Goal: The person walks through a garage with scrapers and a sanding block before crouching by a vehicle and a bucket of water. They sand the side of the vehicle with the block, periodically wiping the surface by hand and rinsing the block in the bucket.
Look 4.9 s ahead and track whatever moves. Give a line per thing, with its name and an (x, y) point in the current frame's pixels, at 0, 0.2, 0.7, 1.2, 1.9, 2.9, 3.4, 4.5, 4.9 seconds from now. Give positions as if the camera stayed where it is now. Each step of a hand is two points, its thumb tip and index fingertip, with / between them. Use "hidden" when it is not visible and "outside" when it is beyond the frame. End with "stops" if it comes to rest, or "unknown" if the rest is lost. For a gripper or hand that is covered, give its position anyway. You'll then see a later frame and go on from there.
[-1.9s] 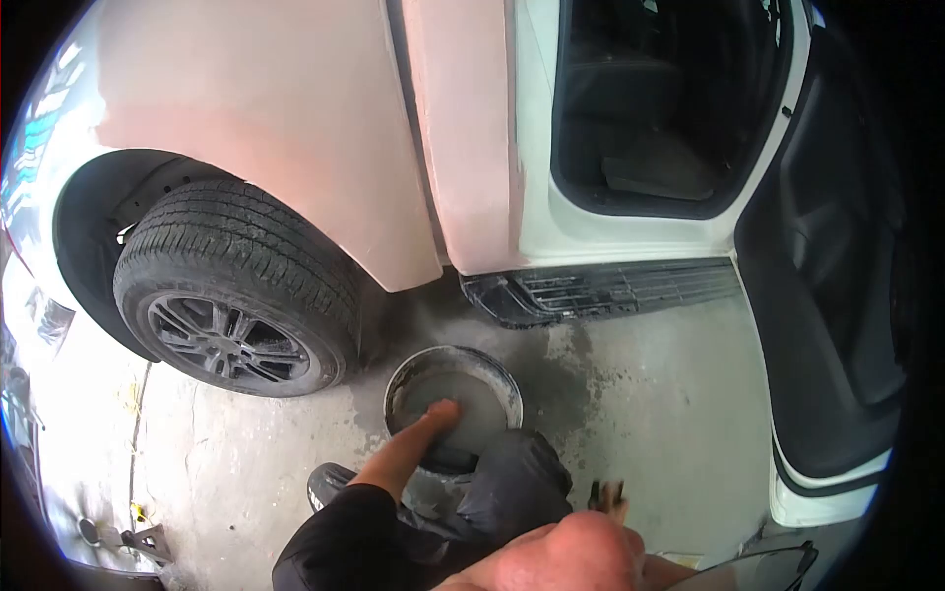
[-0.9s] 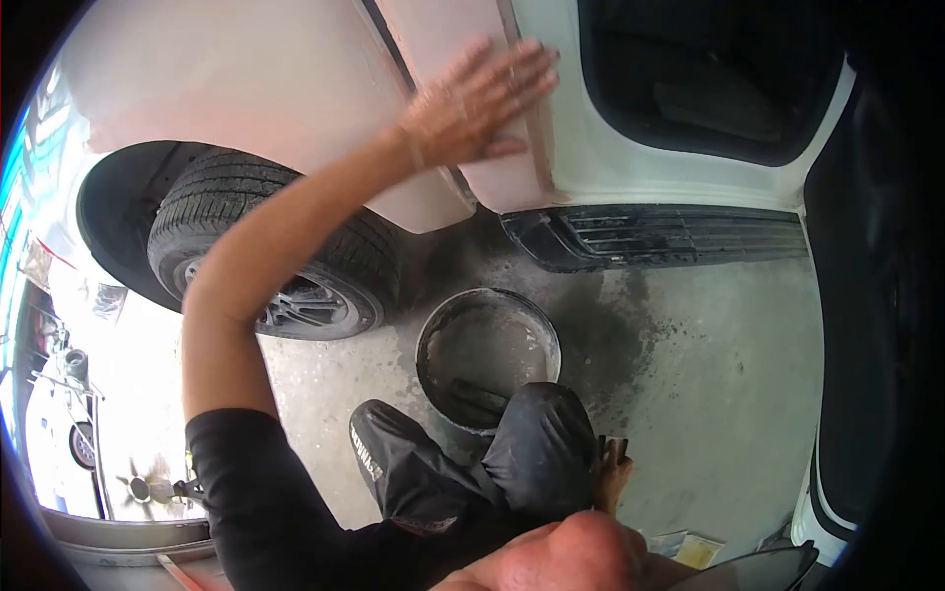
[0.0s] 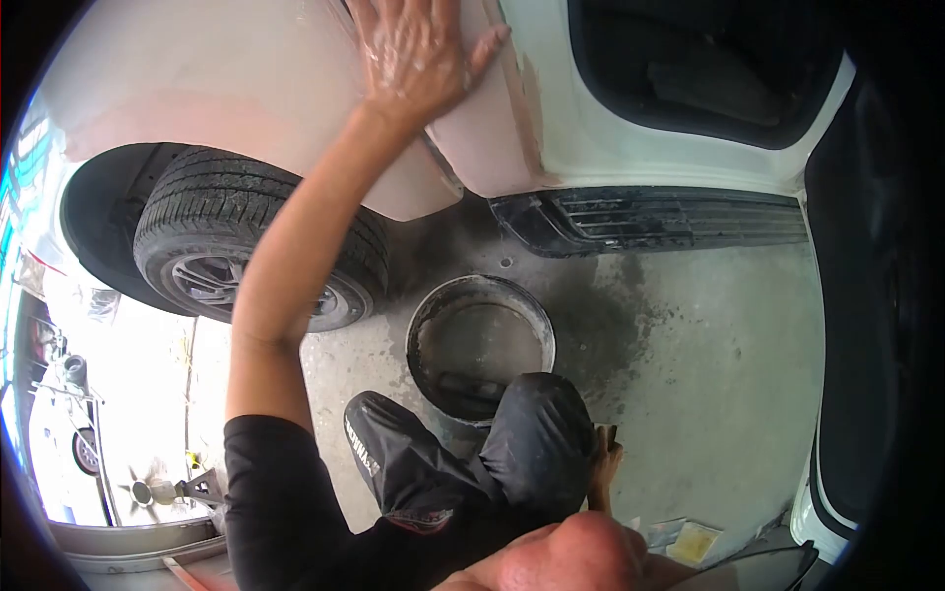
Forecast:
long sanding block wrapped in tan sandpaper: (604, 445) (604, 445) (620, 382) (533, 329) (479, 273) (476, 71) (488, 142) (484, 63) (461, 75)
left hand: (505, 28)/outside (531, 111)/(481, 27) (506, 272)/(511, 216) (431, 291)/(428, 296) stops
right hand: (590, 451)/(604, 428) (592, 451)/(603, 429) (595, 386)/(606, 357) (502, 356)/(503, 348) (454, 288)/(467, 248) (438, 84)/(456, 26) (457, 151)/(476, 103) (446, 88)/(467, 25) (427, 89)/(442, 32)

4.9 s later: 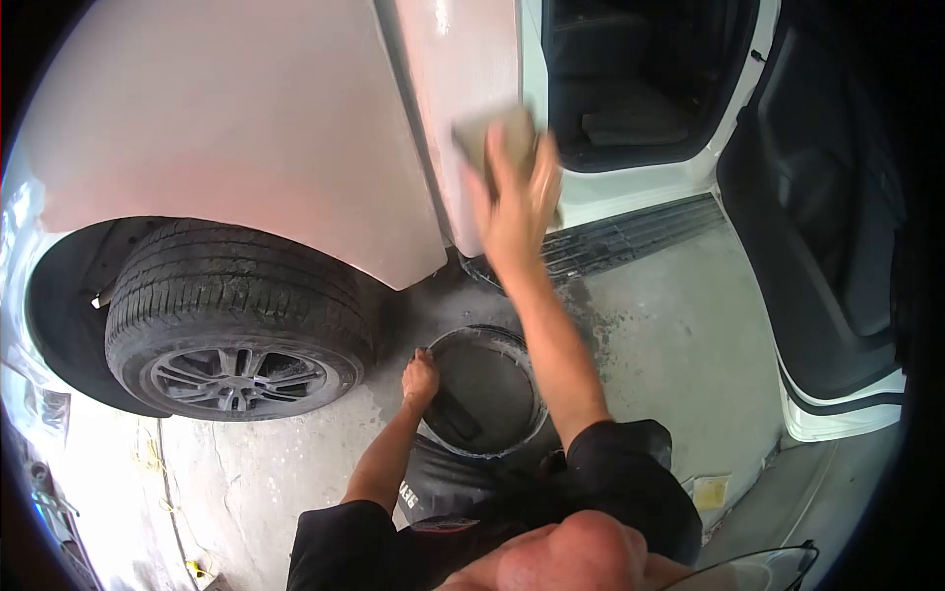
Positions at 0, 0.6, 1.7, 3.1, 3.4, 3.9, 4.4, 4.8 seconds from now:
long sanding block wrapped in tan sandpaper: (505, 164) (494, 164) (471, 212) (530, 133) (528, 172) (531, 123) (512, 182) (500, 174)
right hand: (467, 173)/(495, 128) (454, 164)/(480, 115) (436, 201)/(454, 160) (482, 128)/(521, 77) (483, 159)/(518, 113) (485, 123)/(524, 69) (479, 188)/(500, 143) (461, 180)/(488, 133)

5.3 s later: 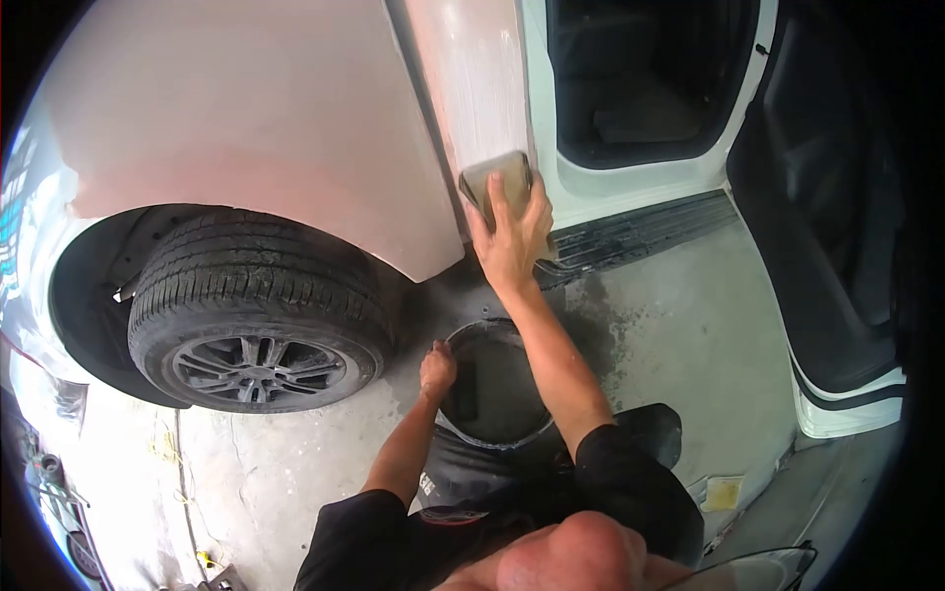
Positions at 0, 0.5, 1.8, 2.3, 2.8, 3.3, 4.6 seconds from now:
long sanding block wrapped in tan sandpaper: (505, 207) (484, 150) (487, 109) (523, 152) (535, 208) (528, 201) (520, 116)
right hand: (474, 207)/(492, 170) (446, 147)/(461, 102) (444, 113)/(466, 65) (484, 154)/(512, 108) (501, 199)/(528, 162) (491, 198)/(519, 159) (479, 107)/(509, 58)

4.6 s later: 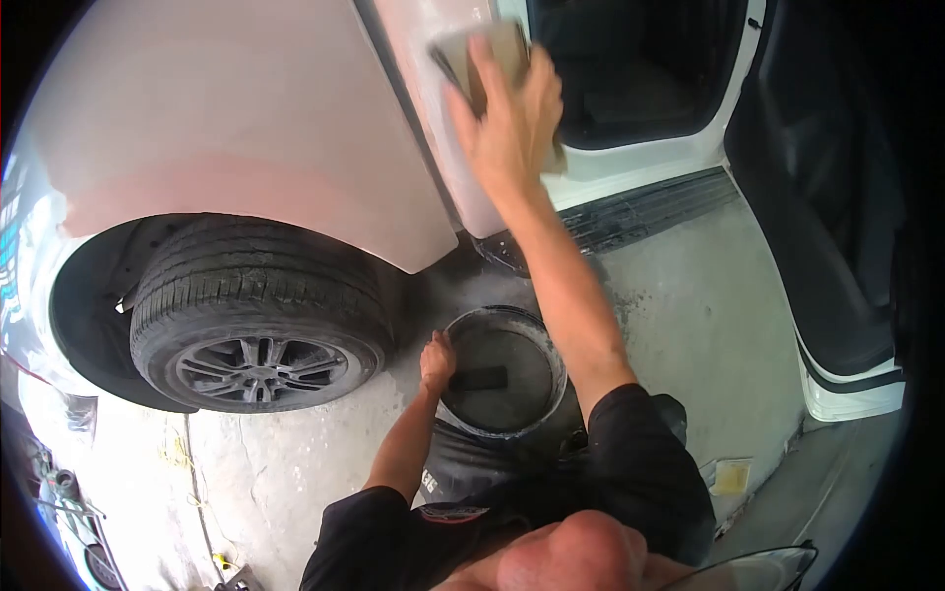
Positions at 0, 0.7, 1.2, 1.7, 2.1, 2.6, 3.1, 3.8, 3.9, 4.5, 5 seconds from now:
long sanding block wrapped in tan sandpaper: (495, 96) (485, 196) (485, 137) (538, 269) (582, 302) (597, 294) (583, 296) (588, 304) stops
left hand: (446, 333)/(441, 341) (445, 333)/(441, 339) (444, 334)/(439, 338) (486, 365)/(481, 350) (505, 383)/(494, 383) (484, 207)/(487, 197) (504, 152)/(533, 91) (511, 41)/outside (513, 34)/outside (525, 201)/(496, 137) (506, 202)/(478, 139)
right hand: (452, 91)/(477, 37) (448, 187)/(463, 147) (444, 128)/(461, 77) (531, 250)/(568, 218) (604, 267)/(610, 260) (621, 258)/(625, 253) (600, 260)/(606, 253) (606, 269)/(613, 265) (606, 269)/(611, 265) (597, 268)/(603, 261) (604, 268)/(612, 264)

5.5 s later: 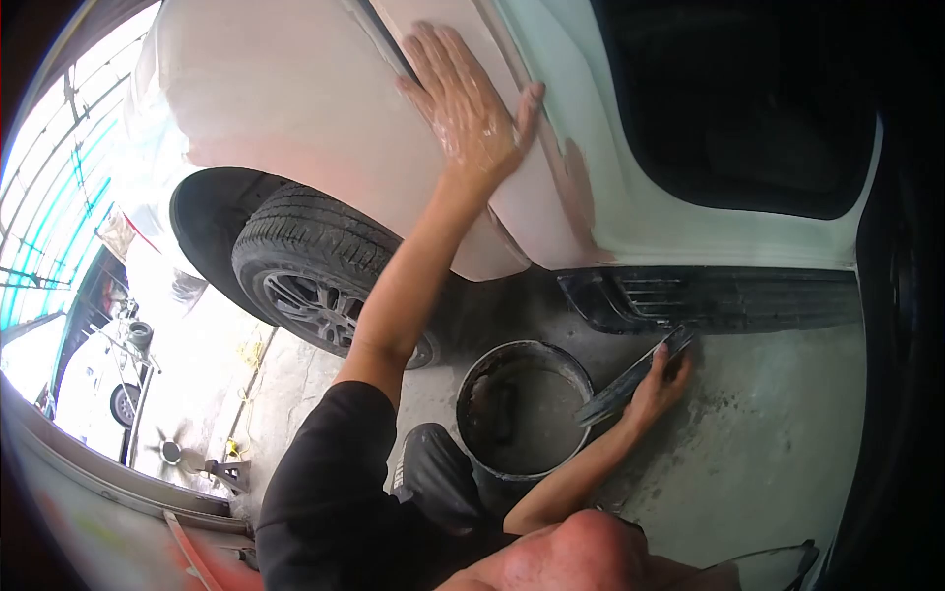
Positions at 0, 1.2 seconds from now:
long sanding block wrapped in tan sandpaper: (635, 377) (542, 414)
left hand: (543, 88)/(441, 30) (508, 386)/(504, 369)
right hand: (665, 345)/(685, 342) (530, 372)/(557, 371)

